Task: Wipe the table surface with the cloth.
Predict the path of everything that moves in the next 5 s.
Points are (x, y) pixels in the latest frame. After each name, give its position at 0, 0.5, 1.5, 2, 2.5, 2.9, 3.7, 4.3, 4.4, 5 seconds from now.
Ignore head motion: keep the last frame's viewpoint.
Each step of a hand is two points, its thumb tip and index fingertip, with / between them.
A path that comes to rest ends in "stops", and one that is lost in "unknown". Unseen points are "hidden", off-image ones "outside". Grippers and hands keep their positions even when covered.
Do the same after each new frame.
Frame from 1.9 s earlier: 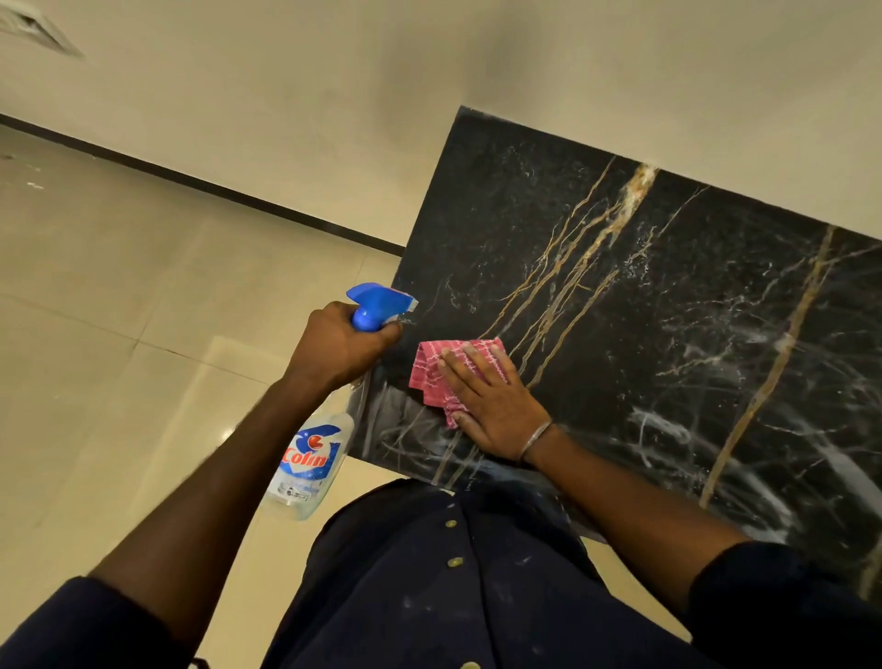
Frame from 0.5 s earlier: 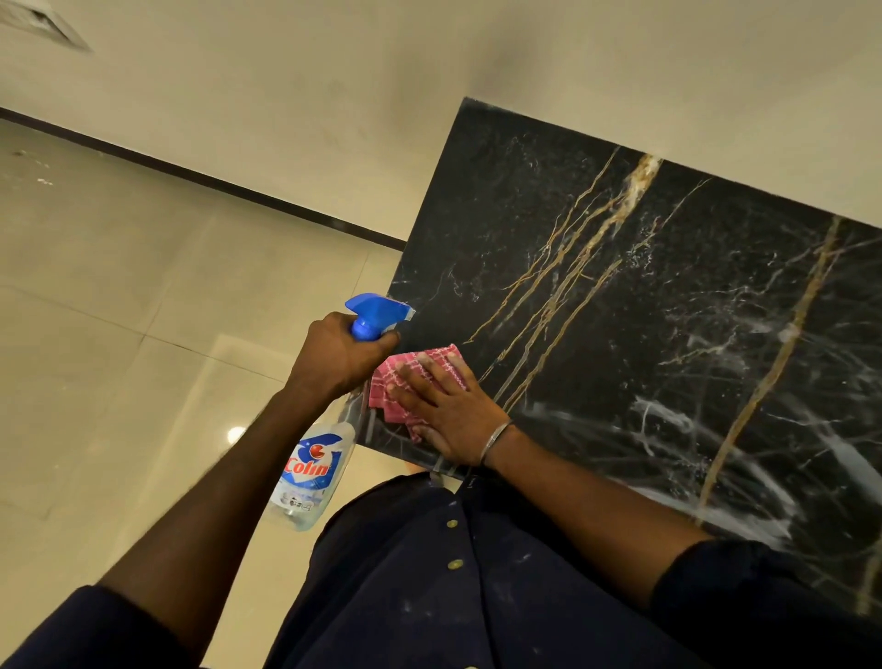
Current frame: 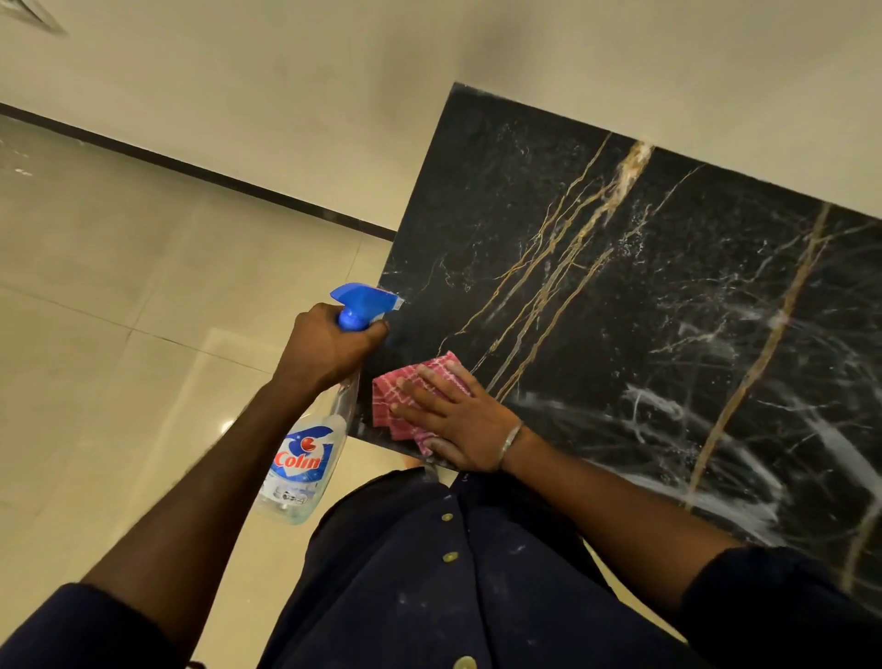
Colin spray bottle with blue trigger: (321, 419) (349, 408) (383, 402) (399, 396) (418, 394) (429, 397) (413, 408) (441, 390) (435, 389) (442, 373)
pink checked cloth: (419, 397) (409, 401) (550, 375) (544, 354) (592, 367) (588, 369) (502, 411) (583, 425) (543, 404) (632, 437)
left hand: (381, 321)/(362, 330) (415, 318)/(397, 322) (460, 321)/(437, 312) (484, 322)/(461, 308) (525, 352)/(502, 338) (543, 346)/(518, 326) (517, 348)/(488, 335) (548, 335)/(520, 328) (542, 332)/(516, 323) (552, 319)/(523, 314)
right hand: (427, 437)/(400, 399) (413, 445)/(389, 402) (514, 403)/(532, 358) (542, 378)/(537, 341) (670, 360)/(594, 343) (663, 367)/(595, 343) (467, 437)/(477, 384) (552, 442)/(575, 396) (510, 420)/(527, 373) (602, 450)/(628, 410)

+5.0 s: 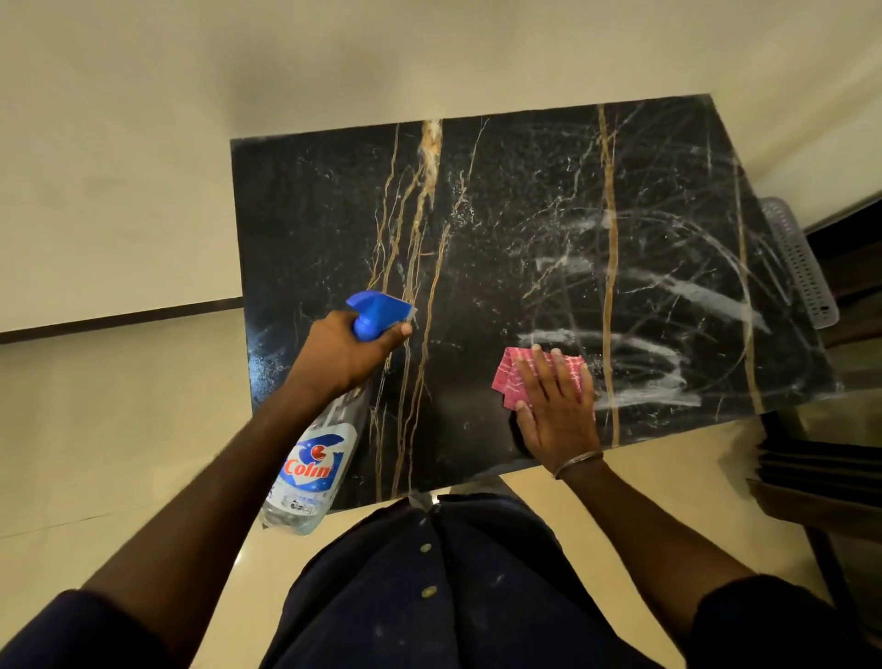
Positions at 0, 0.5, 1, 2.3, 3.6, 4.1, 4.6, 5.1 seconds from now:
Colin spray bottle with blue trigger: (329, 425) (327, 416) (320, 407) (337, 366) (375, 334) (399, 315) (381, 294) (379, 279)
pink checked cloth: (540, 379) (521, 366) (492, 336) (443, 297) (445, 235) (469, 215) (539, 201) (531, 202)
left hand: (403, 324)/(380, 331) (400, 312)/(375, 318) (386, 302)/(363, 309) (400, 270)/(378, 276) (423, 233)/(398, 245) (439, 218)/(415, 229) (426, 205)/(410, 215) (431, 194)/(416, 203)
right hand: (522, 404)/(527, 358) (501, 394)/(510, 347) (482, 364)/(477, 320) (422, 322)/(420, 278) (433, 260)/(421, 222) (448, 236)/(448, 198) (521, 220)/(532, 187) (516, 225)/(519, 189)

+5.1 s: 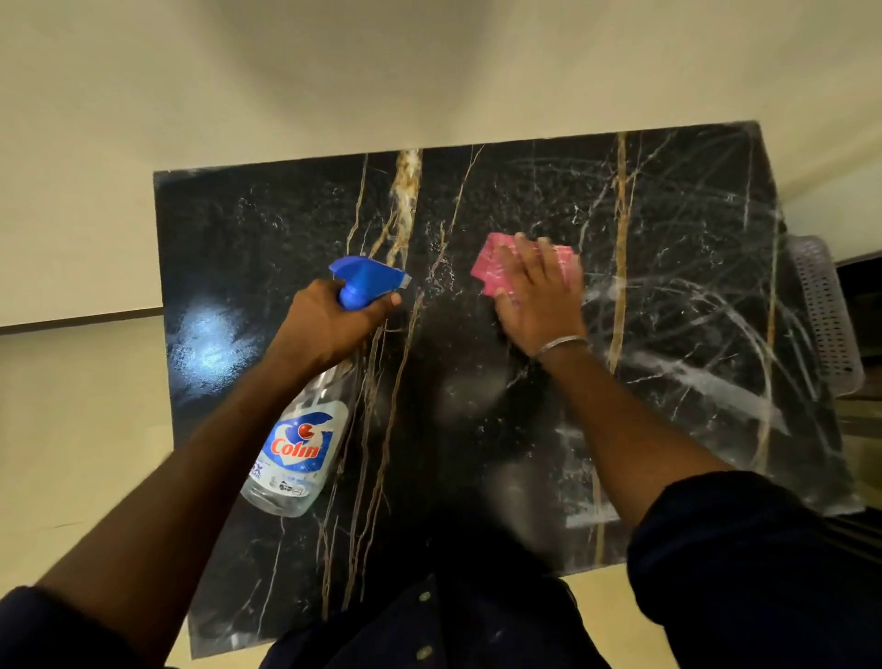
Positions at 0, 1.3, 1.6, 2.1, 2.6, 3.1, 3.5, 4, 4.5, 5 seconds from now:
Colin spray bottle with blue trigger: (320, 401) (440, 387) (453, 381) (425, 417) (452, 448) (471, 478) (483, 485) (447, 468) (427, 415) (428, 347)
pink checked cloth: (524, 266) (515, 259) (626, 226) (522, 259) (615, 321) (601, 328) (603, 327) (624, 268) (535, 279) (567, 215)
left hand: (390, 291)/(374, 290) (491, 272)/(460, 265) (505, 265)/(476, 260) (477, 291)/(451, 291) (537, 330)/(504, 331) (546, 363)/(514, 346) (562, 368)/(528, 345) (509, 345)/(469, 329) (474, 299)/(445, 287) (473, 243)/(448, 241)
right hand: (504, 294)/(511, 247) (499, 290)/(495, 241) (603, 247)/(636, 204) (520, 281)/(516, 236) (665, 290)/(617, 281) (641, 323)/(608, 299) (640, 322)/(610, 298) (619, 275)/(615, 257) (504, 292)/(521, 243) (550, 227)/(564, 185)

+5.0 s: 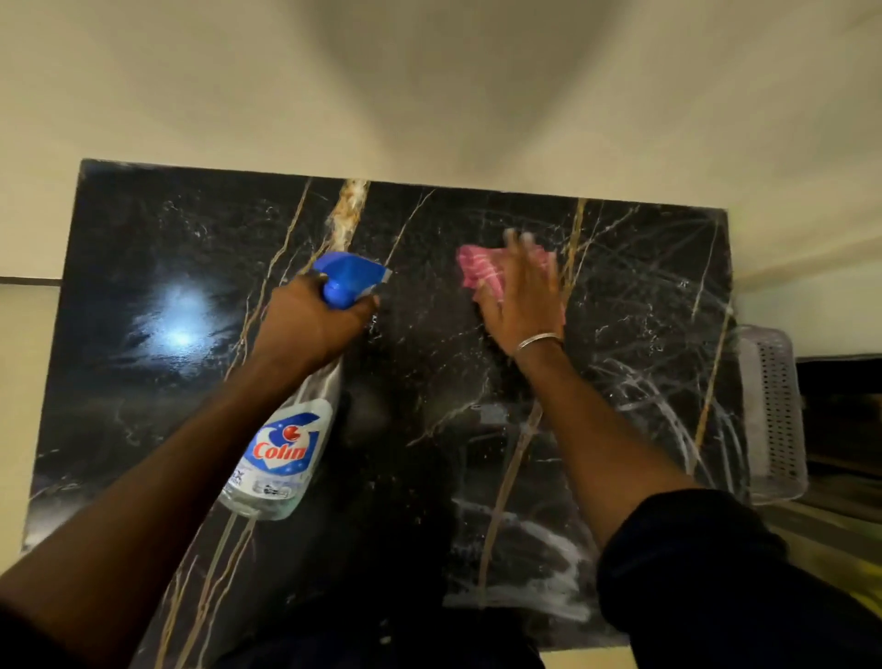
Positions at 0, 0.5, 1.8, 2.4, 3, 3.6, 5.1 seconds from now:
Colin spray bottle with blue trigger: (302, 400) (327, 388) (387, 418) (352, 458) (307, 497) (350, 505) (501, 411)
pink checked cloth: (506, 274) (432, 243) (594, 287) (594, 321) (507, 347) (488, 370) (590, 252)
left hand: (373, 297)/(351, 289) (397, 283)/(375, 280) (454, 314)/(432, 309) (420, 348)/(393, 329) (392, 388)/(364, 377) (430, 398)/(407, 381) (560, 311)/(535, 316)
right hand: (485, 284)/(509, 243) (413, 257)/(419, 225) (576, 296)/(590, 257) (569, 335)/(587, 293) (492, 371)/(491, 324) (473, 398)/(467, 353) (567, 266)/(580, 225)

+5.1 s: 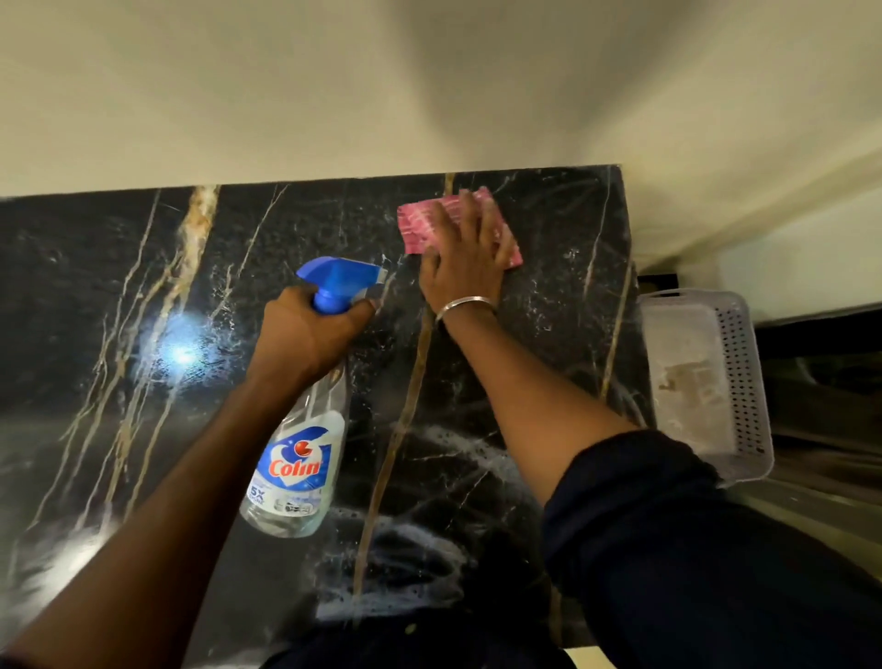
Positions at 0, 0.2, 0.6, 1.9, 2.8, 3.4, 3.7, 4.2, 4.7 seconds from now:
Colin spray bottle with blue trigger: (307, 414) (274, 413) (300, 391) (344, 455) (165, 544) (152, 540) (149, 556) (173, 593) (213, 589)
pink checked cloth: (458, 230) (349, 224) (420, 210) (559, 239) (473, 347) (425, 406) (513, 416) (426, 436) (487, 443)
left hand: (371, 301)/(351, 308) (330, 295)/(310, 305) (352, 278)/(336, 289) (413, 342)/(396, 337) (236, 416)/(218, 411) (230, 429)/(220, 410) (235, 448)/(224, 430) (261, 480)/(249, 461) (307, 469)/(284, 458)
right hand: (433, 249)/(442, 202) (334, 269)/(320, 211) (411, 238)/(396, 200) (535, 260)/(539, 220) (441, 361)/(462, 321) (407, 433)/(413, 384) (482, 428)/(510, 387) (405, 468)/(410, 417) (461, 463)/(476, 413)

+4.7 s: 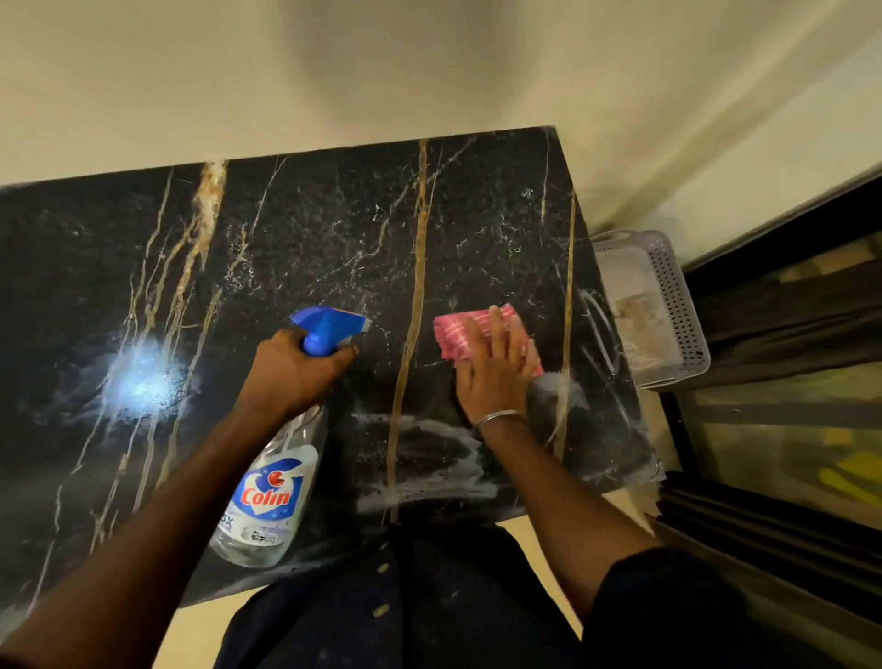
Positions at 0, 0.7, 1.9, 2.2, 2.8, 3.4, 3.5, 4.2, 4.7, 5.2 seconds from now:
Colin spray bottle with blue trigger: (283, 450) (368, 410) (320, 460) (288, 464) (214, 493) (184, 525) (197, 519) (180, 556) (210, 535) (220, 529)
pink checked cloth: (485, 341) (591, 284) (495, 371) (523, 382) (353, 402) (351, 419) (423, 409) (281, 490) (461, 492) (304, 510)
left hand: (350, 345)/(327, 345) (427, 316)/(412, 314) (397, 365)/(382, 358) (363, 369)/(346, 361) (286, 385)/(264, 376) (261, 419)/(245, 416) (276, 417)/(258, 406) (258, 449)/(245, 445) (287, 433)/(270, 421) (299, 427)/(282, 416)
right hand: (466, 360)/(472, 320) (575, 303)/(577, 266) (472, 389)/(480, 347) (509, 406)/(513, 362) (324, 425)/(334, 377) (333, 445)/(336, 398) (404, 434)/(413, 387) (255, 531)/(252, 475) (445, 519)/(450, 472) (272, 561)/(257, 507)

